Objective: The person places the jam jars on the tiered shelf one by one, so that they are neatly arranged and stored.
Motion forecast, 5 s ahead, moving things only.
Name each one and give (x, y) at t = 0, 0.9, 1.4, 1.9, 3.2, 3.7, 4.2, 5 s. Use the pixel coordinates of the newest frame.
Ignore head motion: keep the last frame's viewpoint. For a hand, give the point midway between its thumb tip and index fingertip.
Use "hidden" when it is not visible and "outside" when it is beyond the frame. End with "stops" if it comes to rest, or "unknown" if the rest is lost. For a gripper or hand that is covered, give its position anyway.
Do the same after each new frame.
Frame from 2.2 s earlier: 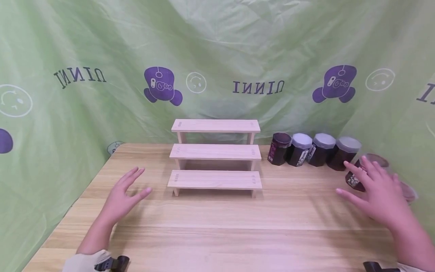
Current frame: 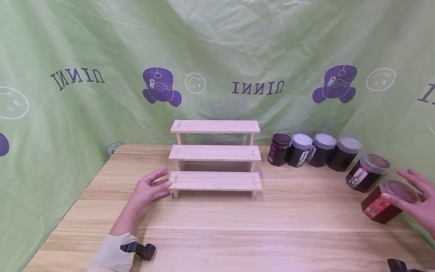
red jam jar with orange label: (387, 202) (387, 202) (383, 200) (378, 198) (356, 188) (346, 188) (332, 186) (307, 186)
right hand: (396, 182) (403, 189) unknown

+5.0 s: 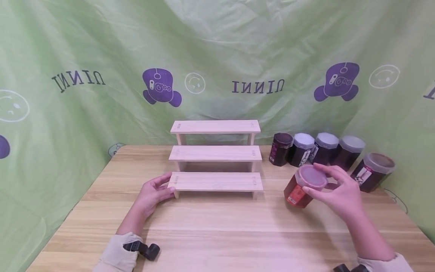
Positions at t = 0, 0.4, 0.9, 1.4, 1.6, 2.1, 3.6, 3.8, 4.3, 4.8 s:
red jam jar with orange label: (304, 187) (294, 184) (284, 180) (273, 174) (268, 172) (256, 163) (222, 136) (218, 130) (206, 120) (205, 116)
right hand: (312, 177) (301, 174) (291, 169) (279, 163) (272, 160) (260, 151) (221, 121) (216, 115) (204, 103) (203, 101)

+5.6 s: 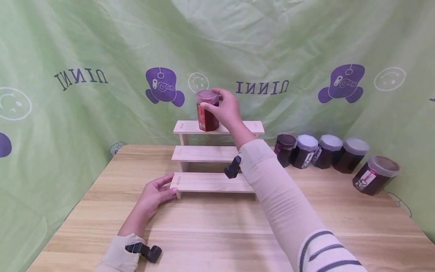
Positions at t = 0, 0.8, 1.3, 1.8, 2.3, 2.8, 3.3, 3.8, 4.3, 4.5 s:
right hand: (207, 95) (213, 97) (214, 104) (219, 114) (228, 122) (235, 130) (250, 138) (264, 147) (279, 155) (285, 157)

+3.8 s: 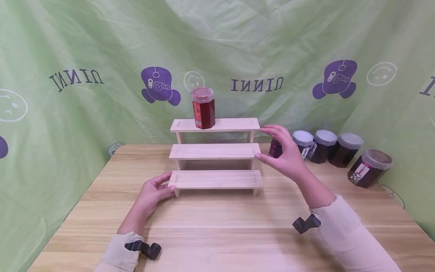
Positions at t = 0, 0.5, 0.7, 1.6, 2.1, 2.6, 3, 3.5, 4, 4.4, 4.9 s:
right hand: (259, 143) (274, 151) (281, 153) (315, 156) (329, 156) (347, 154) (360, 154) (372, 155) (380, 157) stops

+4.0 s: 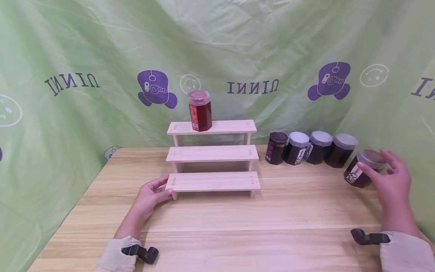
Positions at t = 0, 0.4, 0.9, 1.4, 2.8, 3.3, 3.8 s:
dark jam jar with white and pink label: (364, 168) (364, 168) (364, 168) (362, 170) (348, 167) (339, 164) (331, 161)
right hand: (374, 157) (374, 158) (372, 158) (369, 159) (354, 155) (346, 152) (335, 151)

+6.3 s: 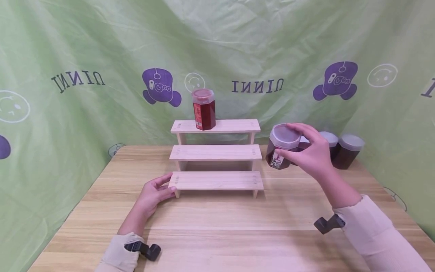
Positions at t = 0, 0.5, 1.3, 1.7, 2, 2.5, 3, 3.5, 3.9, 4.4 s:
dark jam jar with white and pink label: (282, 147) (268, 137) (250, 120) (246, 116) (244, 114) (240, 110) stops
right hand: (284, 139) (269, 128) (249, 109) (245, 103) (243, 100) (240, 97) (243, 97) (251, 103) (253, 111) (257, 123)

